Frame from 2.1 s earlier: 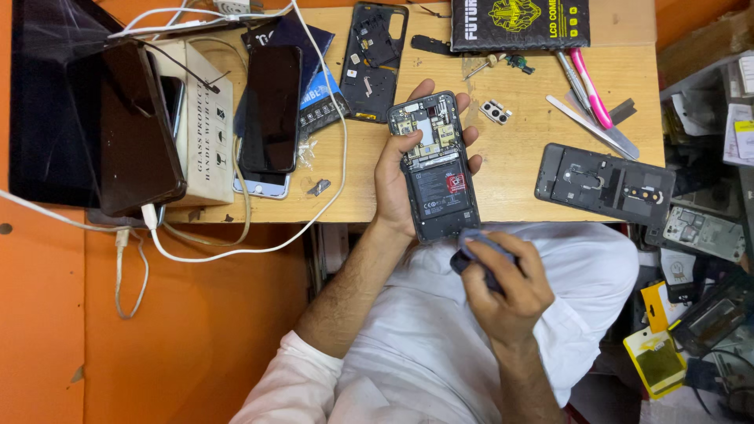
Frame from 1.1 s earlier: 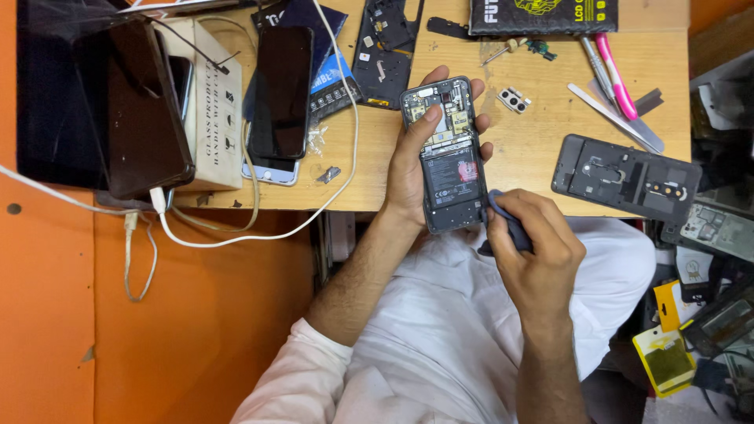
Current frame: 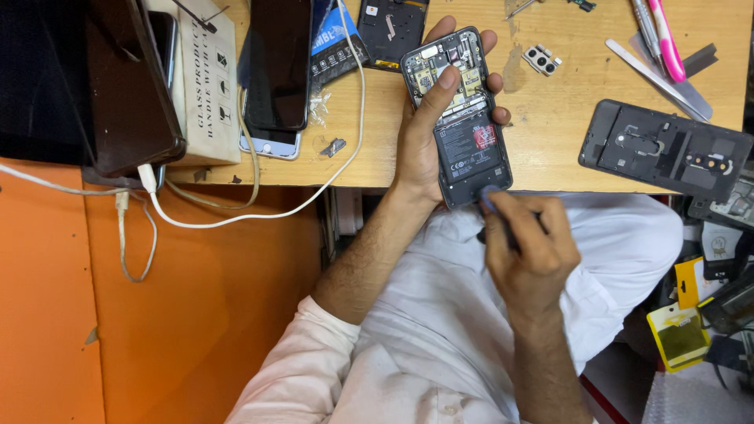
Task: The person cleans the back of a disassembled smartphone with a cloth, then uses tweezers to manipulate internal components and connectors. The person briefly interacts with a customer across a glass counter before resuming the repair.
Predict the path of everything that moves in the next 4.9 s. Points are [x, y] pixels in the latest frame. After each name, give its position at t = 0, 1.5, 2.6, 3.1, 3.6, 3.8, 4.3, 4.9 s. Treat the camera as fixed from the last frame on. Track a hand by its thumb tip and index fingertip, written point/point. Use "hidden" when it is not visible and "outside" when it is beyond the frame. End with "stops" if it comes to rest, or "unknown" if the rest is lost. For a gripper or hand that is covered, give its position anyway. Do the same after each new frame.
opened smartphone with exposed battery and circuit board: [457, 118] [453, 108] [462, 103] [469, 105] [470, 105] [469, 104] [466, 109] [464, 108]
blue-gray cleaning cloth: [496, 212] [516, 197] [520, 188] [528, 186] [533, 179] [512, 210] [515, 202] [524, 186]
left hand: [448, 74]/[451, 28] [459, 75]/[432, 25] [468, 72]/[437, 13] [475, 72]/[443, 12] [474, 71]/[444, 13] [468, 72]/[440, 13] [463, 76]/[435, 21] [464, 82]/[433, 25]
right hand: [490, 205]/[496, 192] [504, 176]/[513, 166] [507, 175]/[519, 160] [518, 171]/[530, 158] [523, 165]/[537, 151] [502, 191]/[514, 175] [502, 185]/[515, 172] [514, 170]/[527, 158]

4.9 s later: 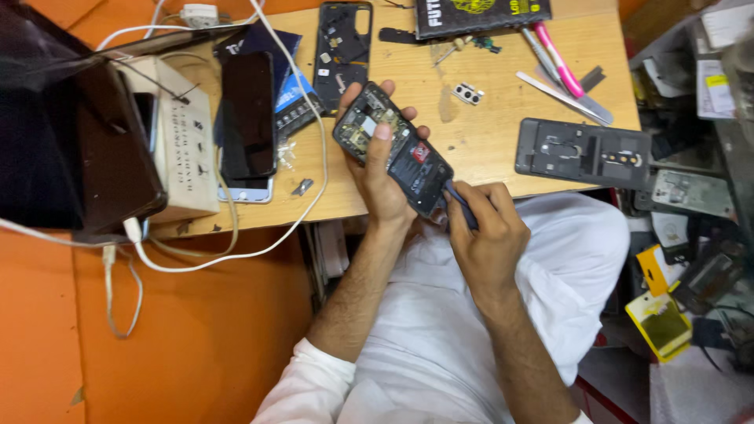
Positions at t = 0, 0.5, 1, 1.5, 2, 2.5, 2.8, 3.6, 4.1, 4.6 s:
blue-gray cleaning cloth: [462, 206] [465, 197] [463, 192] [463, 197] [463, 194] [460, 205] [461, 204] [457, 207] [480, 191] [475, 190]
left hand: [385, 128]/[357, 86] [380, 132]/[349, 93] [375, 131]/[343, 93] [375, 132]/[344, 90] [379, 131]/[347, 90] [378, 132]/[346, 89] [377, 134]/[346, 91] [377, 136]/[349, 94] [384, 130]/[362, 84] [391, 119]/[375, 79]
right hand: [451, 194]/[458, 182] [456, 187]/[462, 177] [450, 183]/[457, 172] [448, 187]/[455, 174] [449, 180]/[454, 169] [446, 189]/[447, 177] [445, 188]/[448, 177] [448, 197]/[450, 184] [468, 197]/[466, 183] [464, 200]/[453, 178]

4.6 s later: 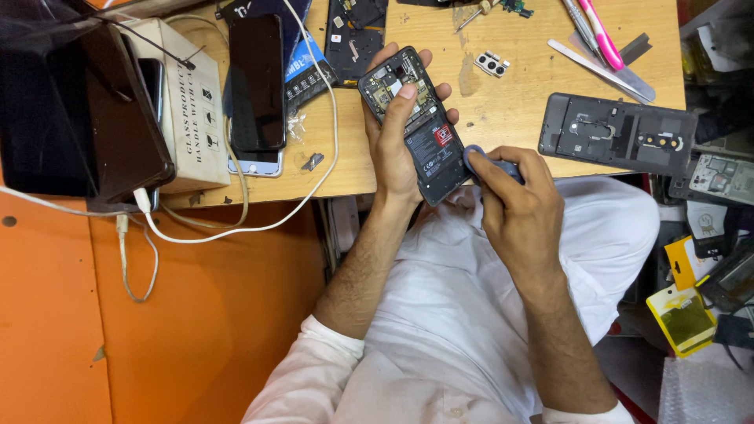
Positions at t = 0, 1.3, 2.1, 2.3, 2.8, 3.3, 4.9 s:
opened smartphone with exposed battery and circuit board: [416, 126] [411, 123] [445, 116] [447, 119] [434, 109] [418, 92] [437, 86]
blue-gray cleaning cloth: [495, 167] [486, 176] outside outside stops
left hand: [408, 90]/[392, 48] [406, 84]/[398, 40] [426, 63]/[433, 27] [422, 68]/[435, 32] [415, 57]/[436, 40] [398, 21]/[424, 7] outside/[451, 2]
right hand: [483, 178]/[473, 154] [478, 193]/[457, 163] outside outside [574, 244]/[600, 209] outside unknown

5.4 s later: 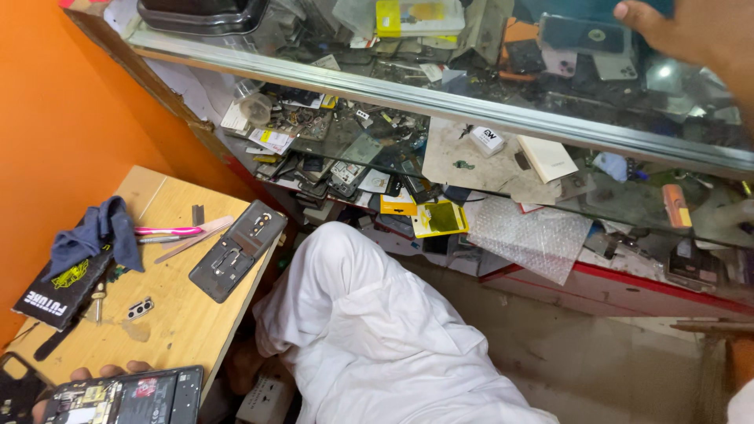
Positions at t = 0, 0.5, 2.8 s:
opened smartphone with exposed battery and circuit board: [124, 402] [116, 397] outside
left hand: [31, 404]/[53, 394] [20, 402]/[48, 384] outside/[16, 410]

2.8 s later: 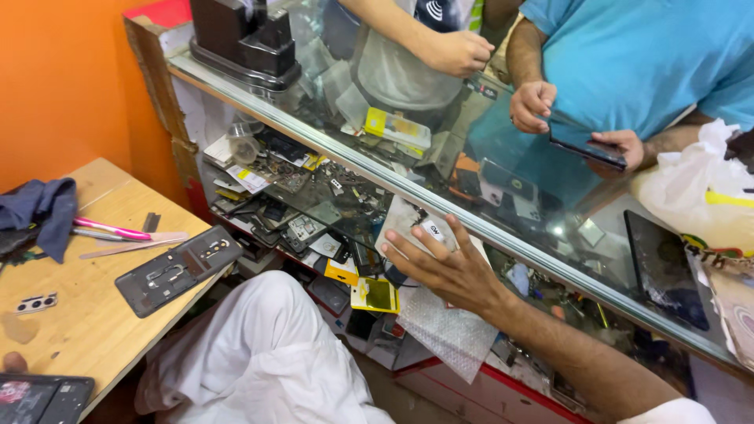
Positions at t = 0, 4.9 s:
opened smartphone with exposed battery and circuit board: [24, 400] outside
right hand: [415, 247]/[385, 238] [325, 186]/[334, 134]

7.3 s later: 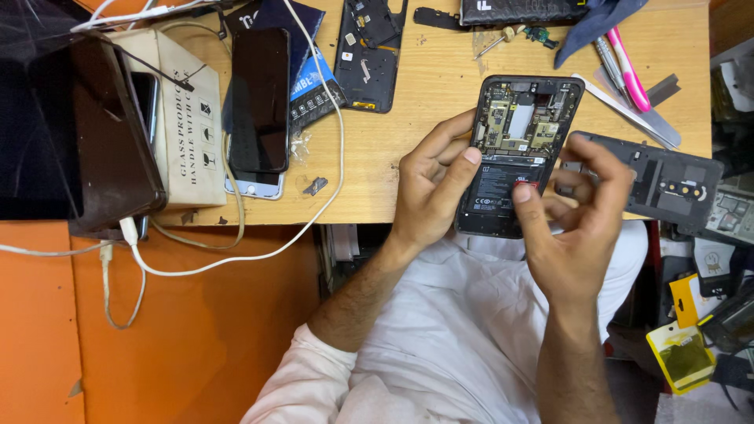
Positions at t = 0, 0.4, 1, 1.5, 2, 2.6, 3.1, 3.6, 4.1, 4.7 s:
opened smartphone with exposed battery and circuit board: [517, 157] [512, 145] [500, 157] [461, 163] stops
metal tweezers: [624, 111] [624, 111] [624, 111] [586, 110] [639, 103] [550, 135] stops
left hand: [476, 151]/[483, 111] [476, 151]/[480, 111] [460, 147]/[465, 112] [458, 134]/[477, 109] [462, 150]/[483, 122] [452, 142]/[462, 126] stops
right hand: [522, 185]/[571, 151] [506, 137]/[508, 121] [634, 153]/[650, 146] [608, 130]/[627, 119] [612, 117]/[618, 108] [507, 132]/[539, 121] stops

